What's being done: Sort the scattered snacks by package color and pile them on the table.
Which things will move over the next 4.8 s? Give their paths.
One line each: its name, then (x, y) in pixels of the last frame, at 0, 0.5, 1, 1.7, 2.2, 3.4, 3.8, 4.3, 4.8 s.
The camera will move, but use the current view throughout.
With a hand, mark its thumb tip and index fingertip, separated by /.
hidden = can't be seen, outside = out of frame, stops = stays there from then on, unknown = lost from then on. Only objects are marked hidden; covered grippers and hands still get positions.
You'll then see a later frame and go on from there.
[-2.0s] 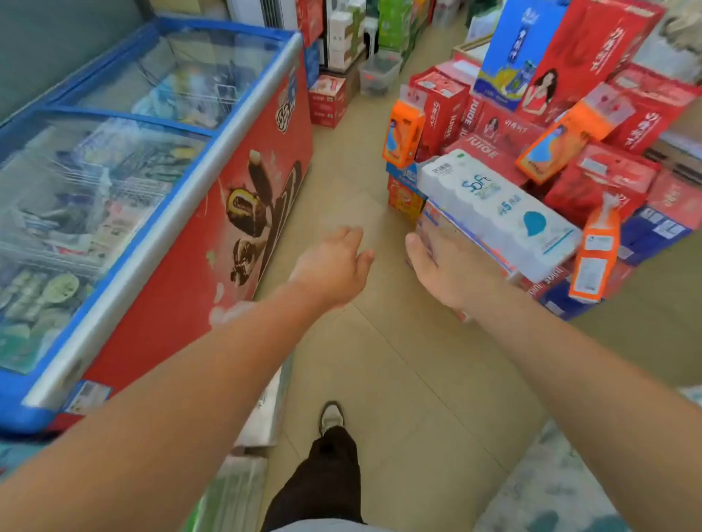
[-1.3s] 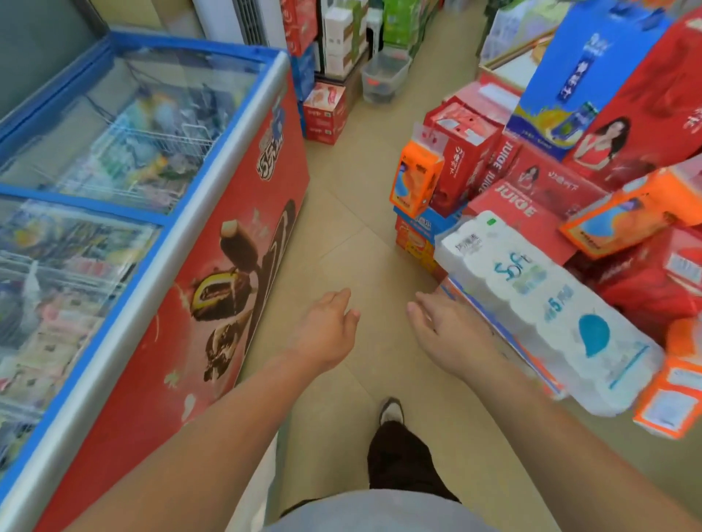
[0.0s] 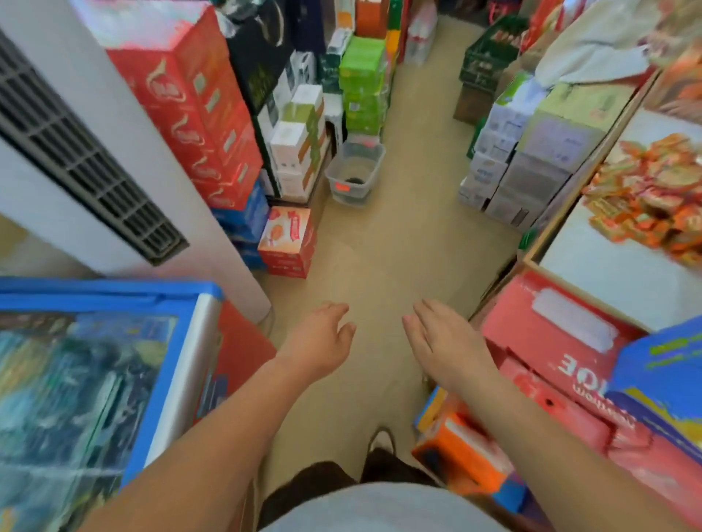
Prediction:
bunch of orange snack packets: hidden hidden hidden hidden (664, 115) (683, 158) outside stops
orange snack packet: hidden hidden hidden hidden hidden (660, 159) (645, 177) (657, 135) (651, 128)
left hand: (351, 324)/(345, 306) (384, 178)/(382, 172) (467, 128)/(467, 127) (596, 82)/(596, 86) (657, 121)/(669, 129) (679, 148)/(698, 153) outside (672, 107)/(679, 112) (626, 144)/(636, 153)
right hand: (407, 318)/(419, 334) (431, 196)/(440, 206) (504, 141)/(505, 149) (620, 96)/(610, 111) (678, 114)/(674, 130) (682, 136)/(690, 143) (654, 152)/(670, 159) (690, 105)/(689, 125) (673, 141)/(672, 152)

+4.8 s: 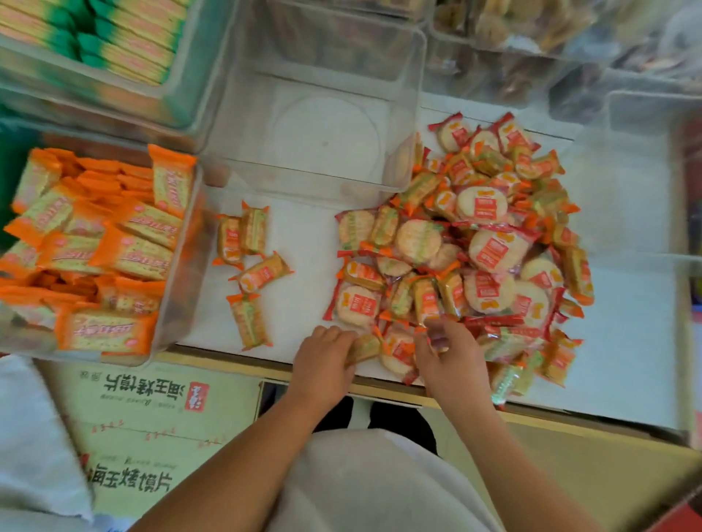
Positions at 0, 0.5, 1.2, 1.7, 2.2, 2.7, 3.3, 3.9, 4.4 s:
orange snack packet: (363, 348) (380, 277) (336, 288) (255, 268) (231, 238) stops
pair of orange snack packets: (439, 298) (450, 287) (446, 280) (369, 268) (293, 237) (285, 236) stops
handful of orange snack packets: hidden hidden hidden hidden hidden (401, 295) (410, 312) (436, 355) (439, 356)
small bunch of orange snack packets: hidden hidden hidden hidden hidden hidden (514, 385) (509, 374) (513, 370)
left hand: (355, 368)/(355, 342) (368, 297)/(372, 270) (341, 307)/(339, 287) (264, 279)/(247, 273) (242, 321)/(225, 288) (365, 331)/(365, 311) (426, 337)/(411, 319) (453, 370)/(424, 337) (454, 373)/(430, 335)
right hand: (418, 330)/(424, 321) (423, 308)/(455, 282) (431, 304)/(450, 267) (347, 286)/(355, 251) (271, 246)/(284, 217) (396, 319)/(396, 313) (533, 369)/(543, 366) (497, 379)/(524, 375) (503, 385)/(522, 372)

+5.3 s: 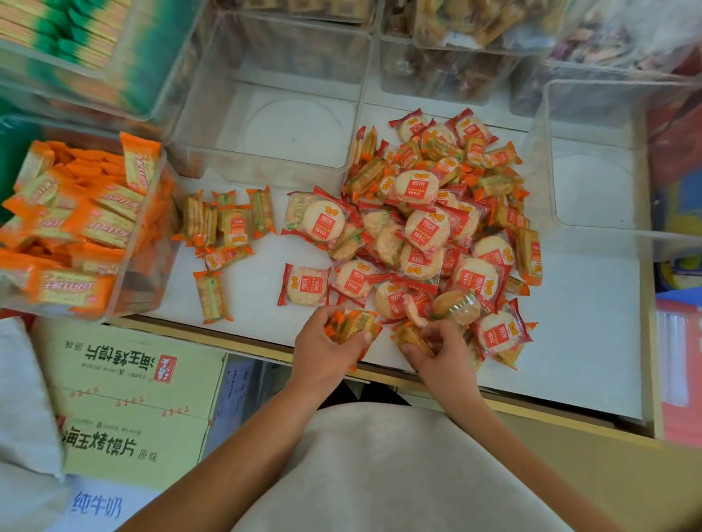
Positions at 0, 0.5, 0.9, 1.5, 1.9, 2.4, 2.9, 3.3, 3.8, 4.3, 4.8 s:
handful of orange snack packets: (353, 325) (278, 301) (217, 273) (210, 283) stops
small bunch of orange snack packets: (411, 335) (363, 332) (288, 283) (240, 287) stops
red round cracker packets: (305, 285) (305, 285) (305, 285) (305, 285) (305, 285) (297, 286) (347, 328) (327, 313) (417, 283) (602, 329) (614, 330)
red round cracker packet: hidden hidden hidden hidden (375, 298) (375, 298) (381, 300) (372, 302) (494, 303) (649, 329) (623, 279)
left hand: (368, 331)/(346, 308) (283, 289)/(264, 286) (204, 255)/(201, 273) (222, 308)/(228, 292) (261, 295)/(261, 276) (301, 299)/(291, 282) (350, 341)/(334, 317) (336, 322)/(314, 307) (437, 300)/(419, 271) (600, 334)/(583, 303) (617, 328)/(590, 307)
right hand: (407, 345)/(424, 337) (352, 303)/(370, 301) (272, 259)/(292, 256) (237, 270)/(252, 267) (320, 298)/(320, 297) (388, 320)/(396, 316) (379, 308)/(400, 287) (373, 305)/(386, 288) (507, 306)/(541, 279) (671, 328)/(679, 305) (689, 344)/(687, 334)

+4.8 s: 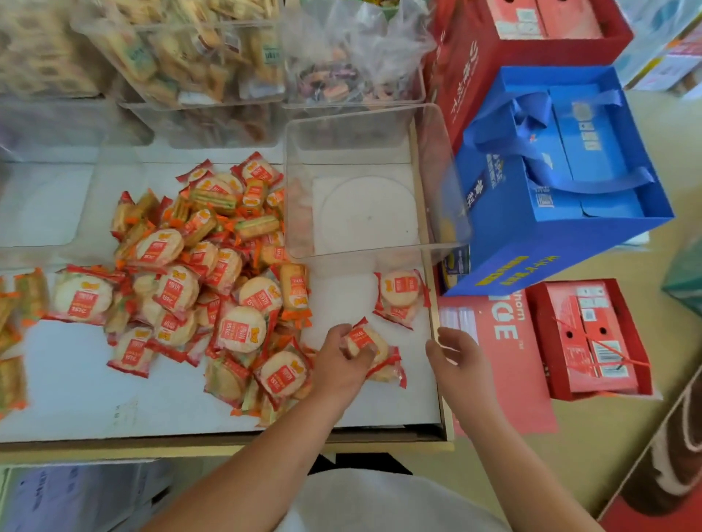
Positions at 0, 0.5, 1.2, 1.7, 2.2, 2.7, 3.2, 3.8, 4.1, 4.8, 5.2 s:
red round cracker packets: (367, 346) (387, 331) (387, 331) (387, 331) hidden hidden hidden hidden hidden hidden hidden
red round cracker packet: (240, 329) (240, 329) (247, 331) (182, 338) (282, 356) (366, 293) stops
red round cracker packet: (260, 296) (260, 296) (259, 294) (257, 302) (348, 324) (409, 347) (405, 338) stops
orange snack packet: hidden hidden hidden hidden (324, 313) (324, 313) (328, 311) (141, 409) (99, 397) (34, 354) (34, 354)
red round cracker packet: hidden hidden hidden (187, 422) (187, 422) (187, 422) (187, 422) (179, 425) (164, 410) (77, 386) (339, 390)
left hand: (376, 342)/(358, 324) (308, 370)/(307, 356) (241, 337)/(216, 317) (173, 344)/(150, 341) (277, 358)/(265, 356) (355, 332)/(350, 317) (325, 333)/(311, 322) (139, 427)/(122, 429) (78, 417)/(69, 416) (69, 398)/(75, 385) (228, 414)/(236, 404)
right hand: (430, 345)/(436, 333) (346, 352)/(346, 345) (254, 305)/(252, 278) (255, 315)/(254, 278) (359, 326)/(374, 320) (423, 346)/(433, 347) (388, 355)/(388, 346) (187, 440)/(180, 405) (171, 437)/(173, 422) (74, 389)/(80, 378) (333, 403)/(339, 395)

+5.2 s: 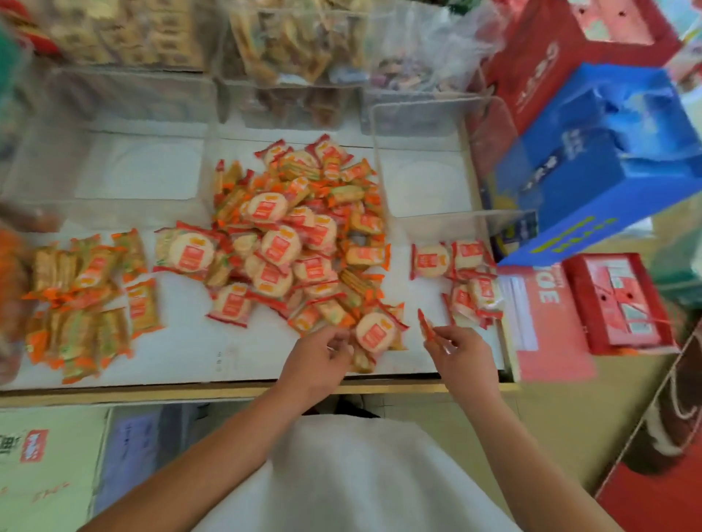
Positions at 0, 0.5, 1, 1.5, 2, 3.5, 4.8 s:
red round cracker packet: (431, 332) (473, 343) stops
bunch of red round cracker packets: (375, 331) (375, 331) (361, 334) (338, 261) (299, 226) (473, 347) (425, 323)
pair of red round cracker packets: hidden (274, 277) (274, 277) (267, 267) (278, 255) (404, 331) (412, 273)
left hand: (351, 344)/(355, 338) (348, 360)/(351, 354) (299, 331)/(297, 323) (266, 257)/(248, 261) (285, 248)/(265, 257) (409, 326)/(392, 303) (339, 359)/(326, 345)
right hand: (433, 339)/(434, 335) (428, 350)/(438, 333) (366, 330)/(383, 325) (345, 250)/(353, 246) (295, 204)/(310, 201) (478, 341)/(499, 321) (417, 324)/(423, 307)

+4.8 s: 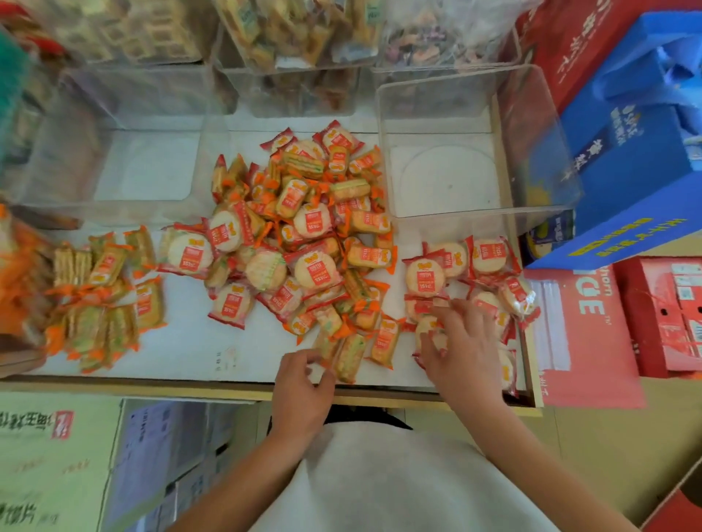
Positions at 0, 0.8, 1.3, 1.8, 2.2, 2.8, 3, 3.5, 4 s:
bunch of red round cracker packets: (435, 335) (456, 333) (456, 333) (456, 333) (456, 333) hidden hidden hidden hidden
handful of orange snack packets: (340, 353) (306, 362) (311, 328) (306, 330) (247, 322) (80, 270) (67, 256) (82, 247) (82, 247)
handful of orange snack packets: (383, 339) (371, 321) (365, 285) (360, 289) (292, 296) (128, 290) (113, 283) (100, 288) hidden
left hand: (334, 370)/(322, 354) (310, 391)/(287, 353) (327, 354)/(295, 332) (318, 351)/(288, 340) (256, 341)/(214, 305) (67, 280)/(27, 252) (50, 277)/(28, 256) (101, 280)/(101, 264) (191, 253)/(169, 236)
right hand: (419, 340)/(428, 321) (370, 333)/(387, 323) (357, 291)/(373, 277) (363, 298)/(378, 281) (289, 310)/(298, 285) (123, 301)/(136, 275) (104, 292)/(122, 267) (129, 280)/(142, 272) (205, 228)/(233, 208)

